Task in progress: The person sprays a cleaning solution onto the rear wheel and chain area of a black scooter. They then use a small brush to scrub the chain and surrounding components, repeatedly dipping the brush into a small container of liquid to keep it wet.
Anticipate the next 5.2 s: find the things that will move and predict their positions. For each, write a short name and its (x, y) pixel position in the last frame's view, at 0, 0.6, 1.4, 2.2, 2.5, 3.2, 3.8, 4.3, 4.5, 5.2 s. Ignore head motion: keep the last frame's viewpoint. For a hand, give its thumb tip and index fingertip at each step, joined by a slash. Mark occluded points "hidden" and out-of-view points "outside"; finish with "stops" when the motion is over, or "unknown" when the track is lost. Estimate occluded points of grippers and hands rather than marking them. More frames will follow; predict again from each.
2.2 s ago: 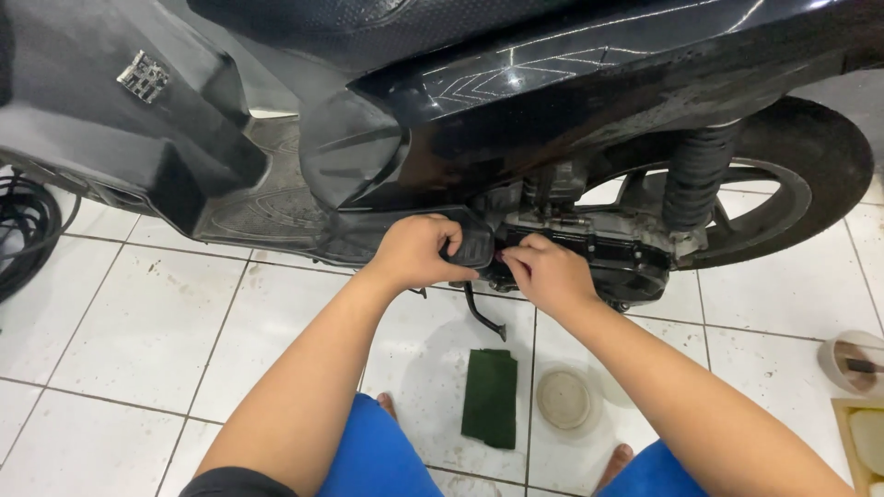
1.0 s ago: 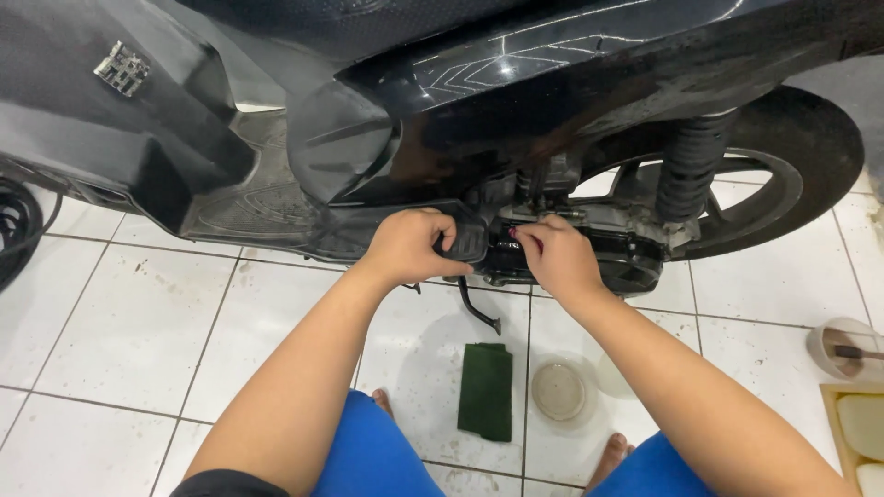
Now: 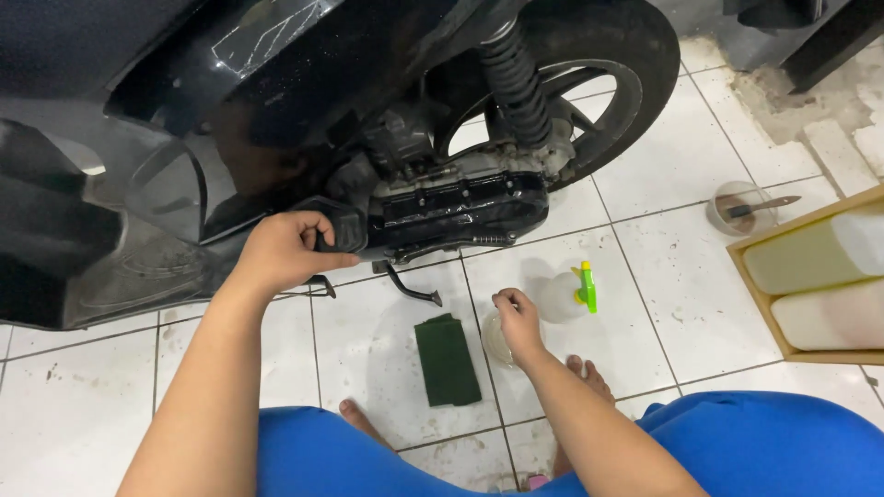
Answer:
small pink scrubbing brush: (512, 304) (508, 339) hidden (502, 338) (500, 333) (497, 338) (494, 342) (499, 338) (493, 337) (500, 298)
right hand: (497, 294)/(496, 298) (508, 344)/(504, 337) (509, 346)/(501, 336) (497, 340)/(497, 326) (501, 334)/(495, 326) (510, 357)/(495, 333) (492, 338)/(488, 336) (505, 347)/(493, 344) (502, 344)/(490, 339) (496, 296)/(496, 287)

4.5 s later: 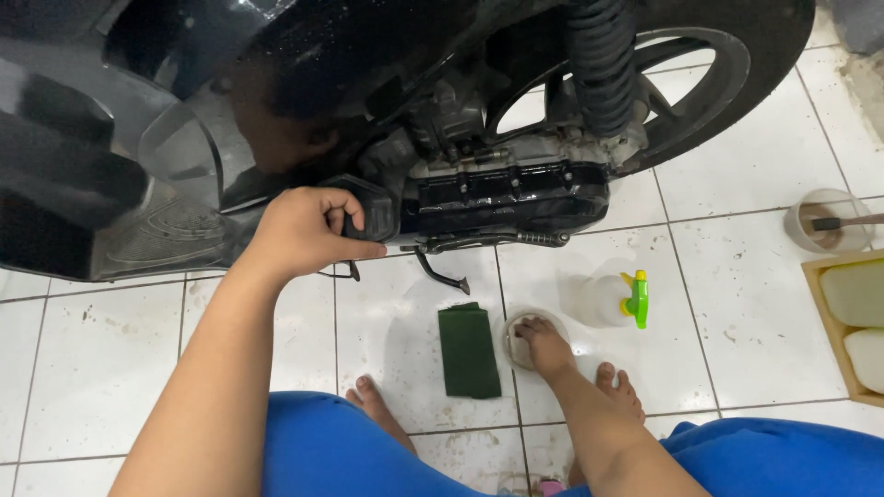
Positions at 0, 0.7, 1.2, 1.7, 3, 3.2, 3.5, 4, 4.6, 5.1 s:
small pink scrubbing brush: (522, 329) (538, 294) (579, 205) (566, 210) (576, 213) (559, 217) (554, 215) (554, 218) (545, 218) (574, 218)
left hand: (372, 253)/(356, 234) (377, 250)/(358, 232) (381, 251)/(361, 230) stops
right hand: (531, 338)/(518, 330) (534, 291)/(535, 281) (578, 217)/(585, 191) (579, 219)/(574, 198) (577, 216)/(578, 205) (561, 217)/(562, 206) (559, 219)/(554, 209) (560, 222)/(555, 211) (548, 221)/(549, 206) (582, 221)/(584, 205)

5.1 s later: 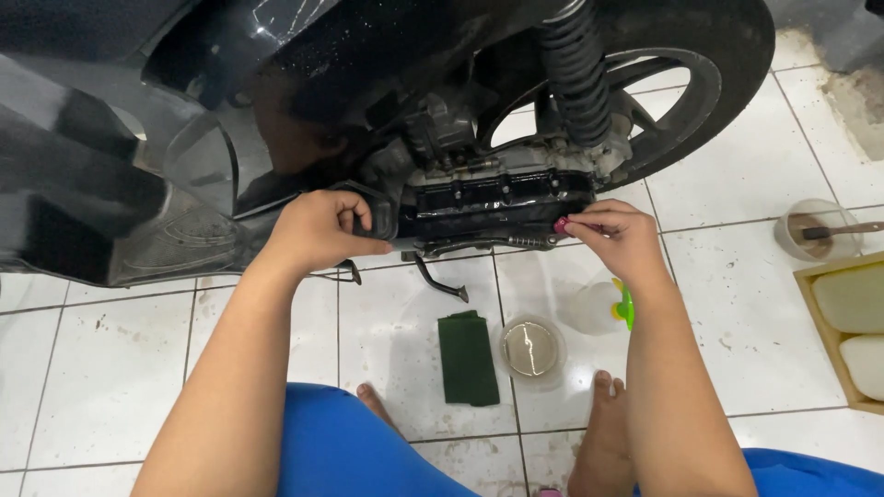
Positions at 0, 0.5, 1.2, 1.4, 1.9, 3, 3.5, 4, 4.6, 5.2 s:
small pink scrubbing brush: (561, 225) (562, 225) (563, 228) (578, 236) (585, 226) (579, 210) (546, 212) (521, 206) (472, 217) (458, 227)
left hand: (383, 251)/(364, 235) (379, 250)/(364, 235) (380, 252)/(363, 237) (382, 250)/(364, 235) (379, 251)/(365, 233) (384, 252)/(366, 236) (386, 251)/(367, 235) (388, 251)/(370, 232) (370, 261)/(370, 235) (365, 257)/(364, 234)
right hand: (569, 228)/(570, 212) (568, 226)/(570, 212) (557, 234)/(569, 221) (568, 241)/(583, 229) (580, 229)/(592, 225) (580, 216)/(590, 203) (546, 217)/(547, 204) (523, 214)/(521, 205) (473, 225)/(471, 222) (464, 234)/(458, 236)

